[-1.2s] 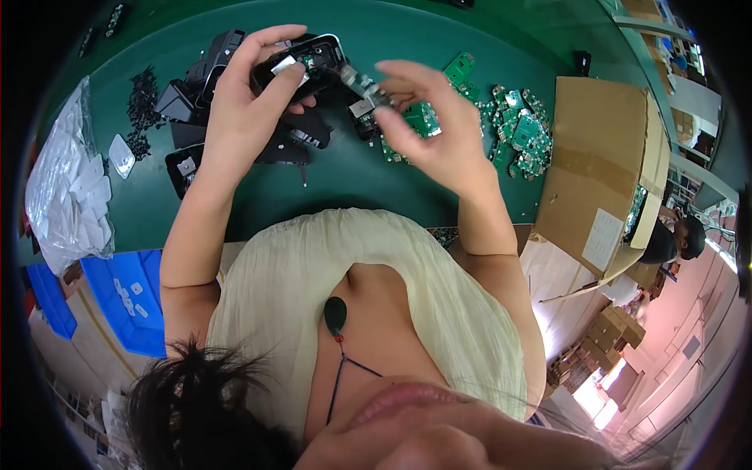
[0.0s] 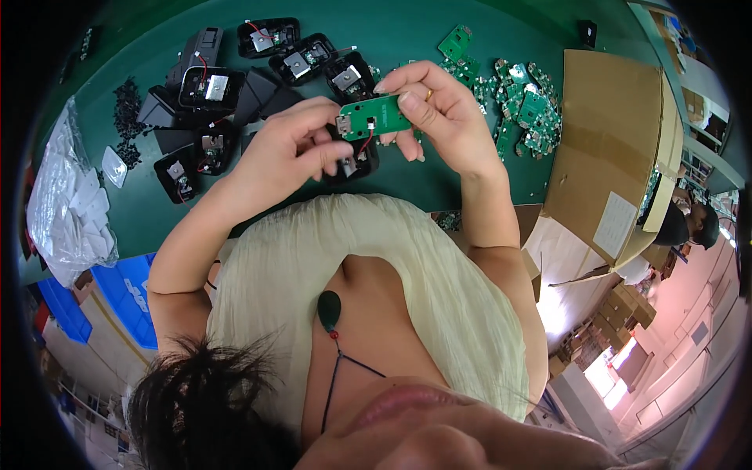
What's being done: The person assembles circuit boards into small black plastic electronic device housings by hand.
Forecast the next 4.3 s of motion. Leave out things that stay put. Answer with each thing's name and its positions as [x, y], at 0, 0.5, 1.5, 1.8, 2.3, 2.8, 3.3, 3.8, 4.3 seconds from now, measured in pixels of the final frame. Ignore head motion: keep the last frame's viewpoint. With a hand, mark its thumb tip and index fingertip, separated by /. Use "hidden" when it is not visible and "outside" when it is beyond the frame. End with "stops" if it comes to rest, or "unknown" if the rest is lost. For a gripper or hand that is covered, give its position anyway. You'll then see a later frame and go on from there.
green circuit board: [374, 116] [343, 158] [397, 75] [409, 40] [451, 51] [415, 30] [358, 56] [355, 67] [334, 87]
black plastic housing with red wire: [351, 160] [319, 151] stops
black plastic housing with silver plate: hidden hidden outside outside outside [341, 30] [310, 78] [303, 84] [310, 105]
left hand: [348, 151]/[355, 124] [352, 166]/[352, 162] outside outside outside [320, 26]/[342, 17] [299, 71]/[333, 65] [292, 78]/[327, 67] [332, 97]/[333, 69]
right hand: [401, 94]/[382, 90] [382, 158]/[366, 156] [428, 75]/[419, 64] [428, 57]/[425, 38] [453, 63]/[455, 44] [433, 53]/[439, 20] [396, 75]/[389, 44] [394, 86]/[391, 60] [371, 94]/[384, 75]

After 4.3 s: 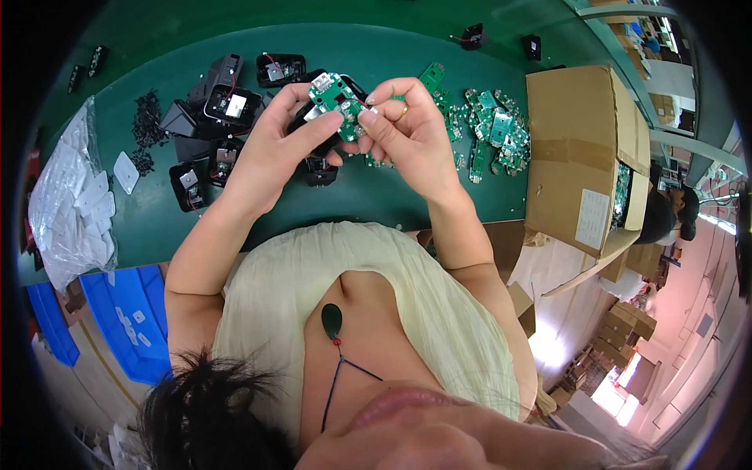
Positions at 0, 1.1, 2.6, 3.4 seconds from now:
green circuit board: [337, 105] [339, 87] [337, 81] [341, 72]
black plastic housing with silver plate: [317, 119] [312, 101] [306, 93] [308, 83]
left hand: [336, 110]/[336, 92] [342, 90]/[331, 79] [328, 90]/[324, 64] [322, 72]/[328, 56]
right hand: [366, 110]/[376, 96] [364, 56]/[359, 52] [371, 87]/[356, 78] [358, 71]/[350, 61]

